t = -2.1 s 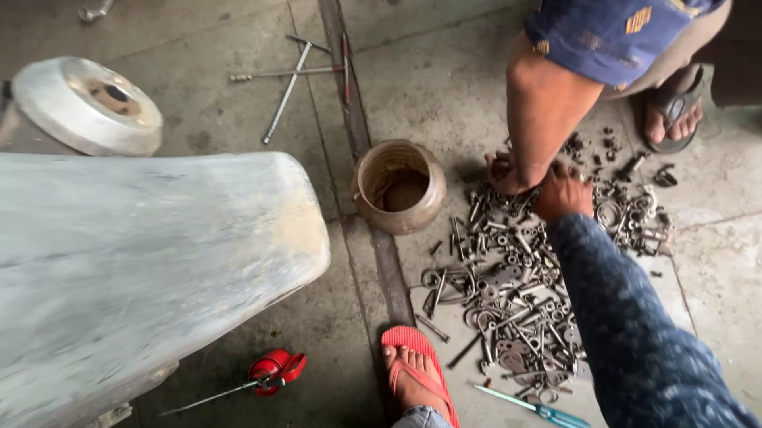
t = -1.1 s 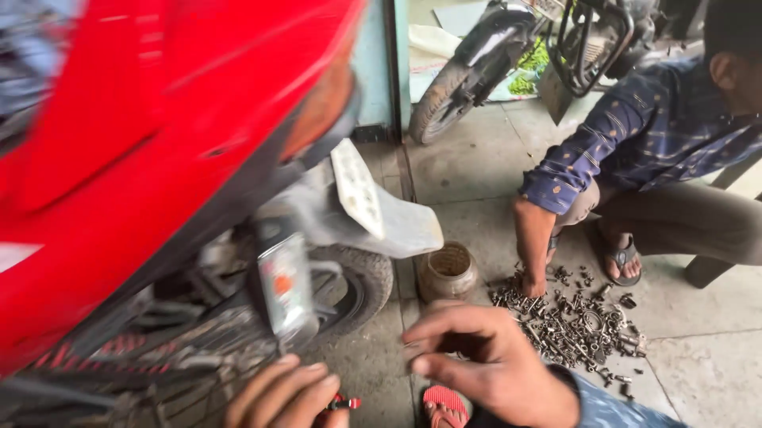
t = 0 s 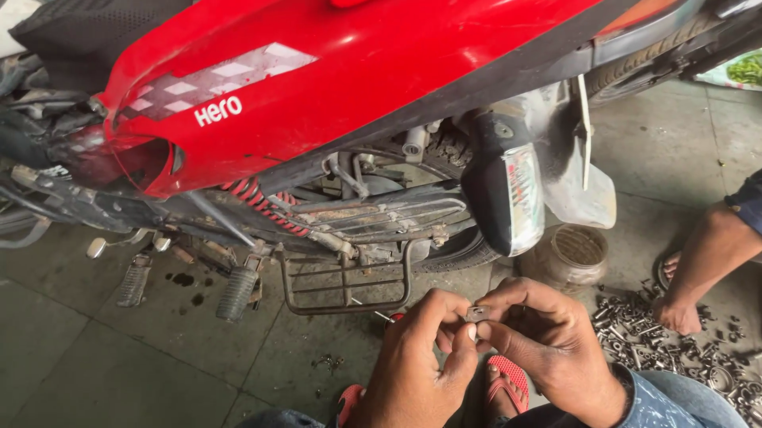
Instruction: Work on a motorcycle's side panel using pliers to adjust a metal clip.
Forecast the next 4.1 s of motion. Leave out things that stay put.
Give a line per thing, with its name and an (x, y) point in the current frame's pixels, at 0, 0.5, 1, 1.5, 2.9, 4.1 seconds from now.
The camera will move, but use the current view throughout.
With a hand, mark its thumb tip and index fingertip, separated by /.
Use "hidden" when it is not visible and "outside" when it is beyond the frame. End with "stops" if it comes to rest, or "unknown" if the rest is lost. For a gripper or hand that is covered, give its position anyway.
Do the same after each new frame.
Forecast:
small flat metal clip: (480, 314) (473, 313) (452, 292) (456, 306) (457, 298) (433, 296)
left hand: (470, 332)/(465, 310) (464, 326)/(464, 319) (449, 308)/(445, 284) (454, 313)/(445, 309) (443, 312)/(435, 308) (425, 293)/(430, 278)
right hand: (486, 334)/(482, 315) (482, 332)/(478, 314) (472, 315)/(469, 302) (469, 314)/(470, 305) (460, 309)/(467, 307) (434, 318)/(432, 310)

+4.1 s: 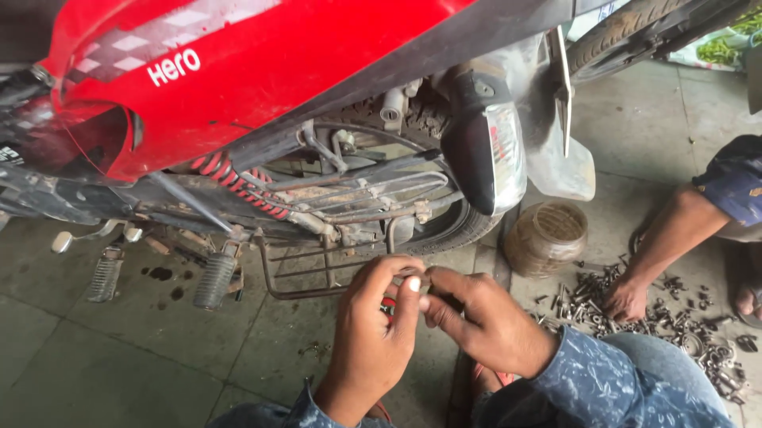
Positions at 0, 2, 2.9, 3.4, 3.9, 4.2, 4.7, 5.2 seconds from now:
small flat metal clip: (421, 283) hidden hidden hidden hidden (400, 267) (445, 301) (443, 319)
left hand: (413, 280)/(417, 264) (479, 261)/(470, 253) (474, 265)/(465, 265) unknown

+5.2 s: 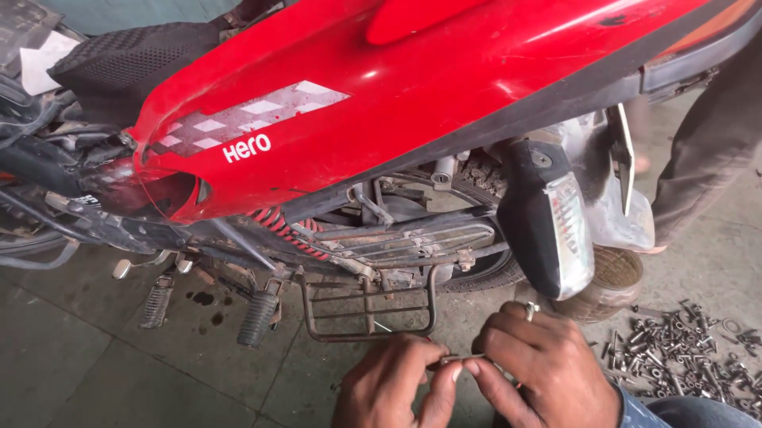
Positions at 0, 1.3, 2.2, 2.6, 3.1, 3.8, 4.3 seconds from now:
small flat metal clip: (460, 358) (431, 224) (426, 146) (414, 132) (411, 130) (409, 134) (414, 138)
left hand: (454, 363)/(438, 358) (389, 226)/(376, 188) (376, 156)/(392, 115) (385, 166)/(390, 112) (382, 176)/(384, 116) (380, 187)/(380, 118) (386, 189)/(390, 116)
right hand: (474, 366)/(487, 355) (444, 243)/(445, 240) (435, 159)/(432, 166) (416, 143)/(408, 145) (421, 140)/(410, 138) (414, 147)/(407, 150) (425, 151)/(424, 166)

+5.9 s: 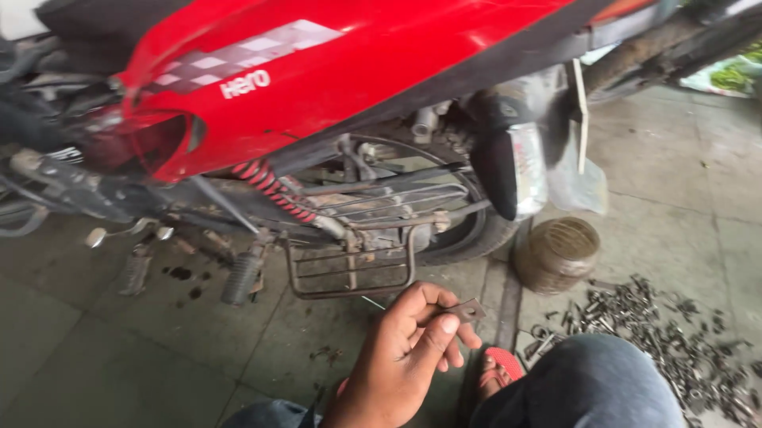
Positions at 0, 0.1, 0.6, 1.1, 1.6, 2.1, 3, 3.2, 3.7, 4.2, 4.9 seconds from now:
small flat metal clip: (463, 311) (446, 307) (363, 279) (331, 281) (347, 307) (376, 305) (340, 282) (338, 280) (337, 268) (350, 274) (368, 288)
steel pliers with worn red handles: hidden hidden (477, 277) (451, 295) (435, 309) (441, 310) (433, 313) (429, 323) (438, 314) (425, 307) (432, 298)
left hand: (449, 317)/(459, 306) (436, 311)/(443, 303) (366, 282)/(371, 274) (333, 285)/(341, 280) (332, 291)/(338, 294) (331, 292)/(338, 293) (350, 294)/(358, 278) (347, 286)/(359, 279) (337, 282)/(353, 264) (343, 288)/(354, 272) (345, 289)/(347, 278)
right hand: (731, 399)/(719, 372) (675, 400)/(663, 370) (491, 378)/(460, 298) (491, 343)/(475, 334) (483, 347)/(451, 306) (499, 339)/(473, 305) (466, 358)/(453, 294) (461, 357)/(441, 300) (468, 375)/(445, 308) (455, 367)/(435, 334) (489, 347)/(452, 302)

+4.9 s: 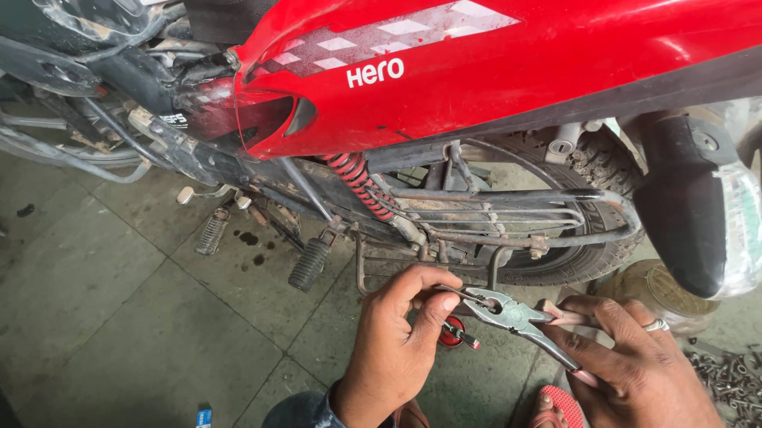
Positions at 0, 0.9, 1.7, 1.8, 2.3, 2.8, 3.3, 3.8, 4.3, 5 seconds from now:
small flat metal clip: (462, 295) hidden (467, 307) (468, 305) (460, 301) (460, 306) (459, 304) (456, 301) (457, 305) (462, 311)
steel pliers with worn red handles: (522, 319) (490, 352) (522, 330) (523, 330) (523, 328) (519, 334) (517, 332) (517, 329) (518, 330) (511, 333)
left hand: (453, 294)/(454, 283) (446, 339)/(426, 305) (461, 312)/(461, 302) (463, 310)/(464, 302) (481, 324)/(463, 288) (471, 325)/(467, 303) (470, 322)/(468, 299) (481, 322)/(445, 293) (479, 321)/(447, 297) (449, 314)/(452, 303)
right hand: (581, 387)/(549, 329) (541, 371)/(529, 331) (568, 385)/(557, 312) (561, 386)/(557, 312) (567, 382)/(557, 315) (564, 386)/(549, 319) (562, 387)/(551, 316) (560, 380)/(545, 312) stops

